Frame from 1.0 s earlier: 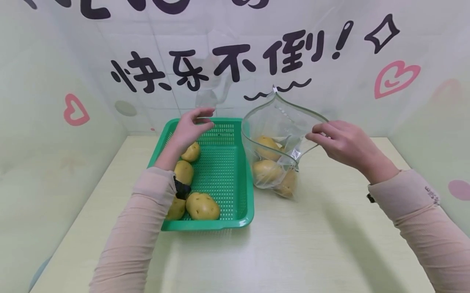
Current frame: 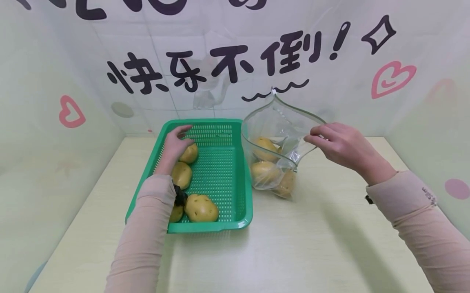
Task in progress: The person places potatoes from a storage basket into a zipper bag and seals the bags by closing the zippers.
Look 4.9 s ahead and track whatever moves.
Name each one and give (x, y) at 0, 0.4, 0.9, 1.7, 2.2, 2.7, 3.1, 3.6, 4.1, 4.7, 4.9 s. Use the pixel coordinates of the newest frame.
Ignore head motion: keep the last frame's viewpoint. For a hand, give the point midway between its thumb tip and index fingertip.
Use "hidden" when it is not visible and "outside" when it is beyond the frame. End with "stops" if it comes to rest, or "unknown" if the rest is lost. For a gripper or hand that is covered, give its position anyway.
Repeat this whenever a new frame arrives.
small round yellow potato: (188, 152) (188, 152) (188, 151) (191, 151) (193, 151) (196, 150) (197, 148) (195, 141) (196, 130) (199, 107) (204, 97)
left hand: (186, 132) (185, 138) (182, 141) (185, 145) (190, 148) (190, 144) (189, 141) (185, 134) (184, 122) (185, 101) (191, 92)

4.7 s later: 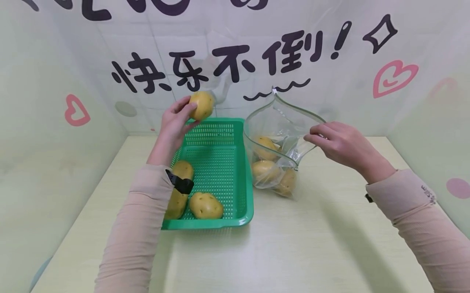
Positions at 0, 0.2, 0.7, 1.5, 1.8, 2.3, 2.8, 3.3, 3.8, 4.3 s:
small round yellow potato: (201, 106) (206, 96) (230, 89) (259, 99) (265, 106) (267, 109) (271, 138) (265, 148) stops
left hand: (188, 100) (193, 91) (214, 83) (243, 91) (253, 97) (259, 101) (255, 104) (238, 102) (232, 113) (226, 118)

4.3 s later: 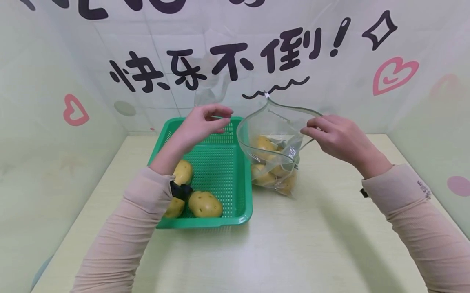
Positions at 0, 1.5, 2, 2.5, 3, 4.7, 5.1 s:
left hand: (224, 117) (194, 142) (188, 148) (184, 156) (180, 160) (188, 166) (188, 167)

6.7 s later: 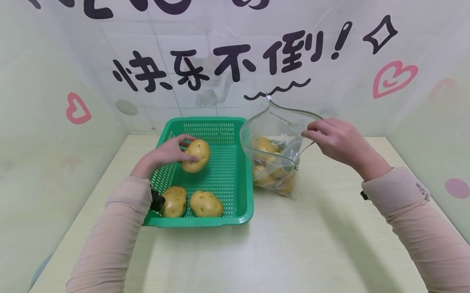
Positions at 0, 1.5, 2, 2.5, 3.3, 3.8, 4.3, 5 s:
large oval yellow potato: (195, 156) (216, 118) (233, 110) (254, 108) (268, 118) (267, 122) (262, 156) (262, 156)
left hand: (192, 150) (205, 110) (223, 102) (244, 100) (263, 112) (262, 115) (256, 114) (240, 126)

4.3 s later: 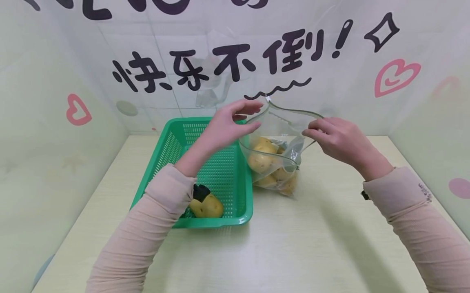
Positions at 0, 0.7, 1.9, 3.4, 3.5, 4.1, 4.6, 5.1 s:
left hand: (256, 115) (239, 126) (212, 152) (202, 185) (201, 186) (201, 196) (202, 199) (203, 200)

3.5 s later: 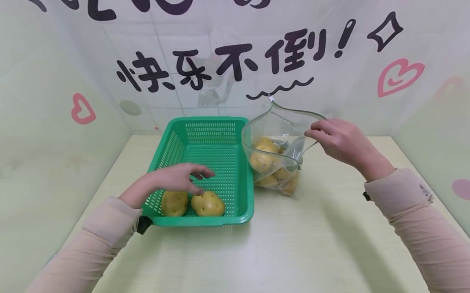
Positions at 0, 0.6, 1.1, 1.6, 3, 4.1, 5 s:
oblong yellow potato with dark eyes: (208, 204) (208, 204) (209, 203) (209, 203) (209, 202) (205, 192) (208, 175)
left hand: (203, 185) (202, 195) (204, 198) (205, 199) (204, 201) (199, 190) (202, 173)

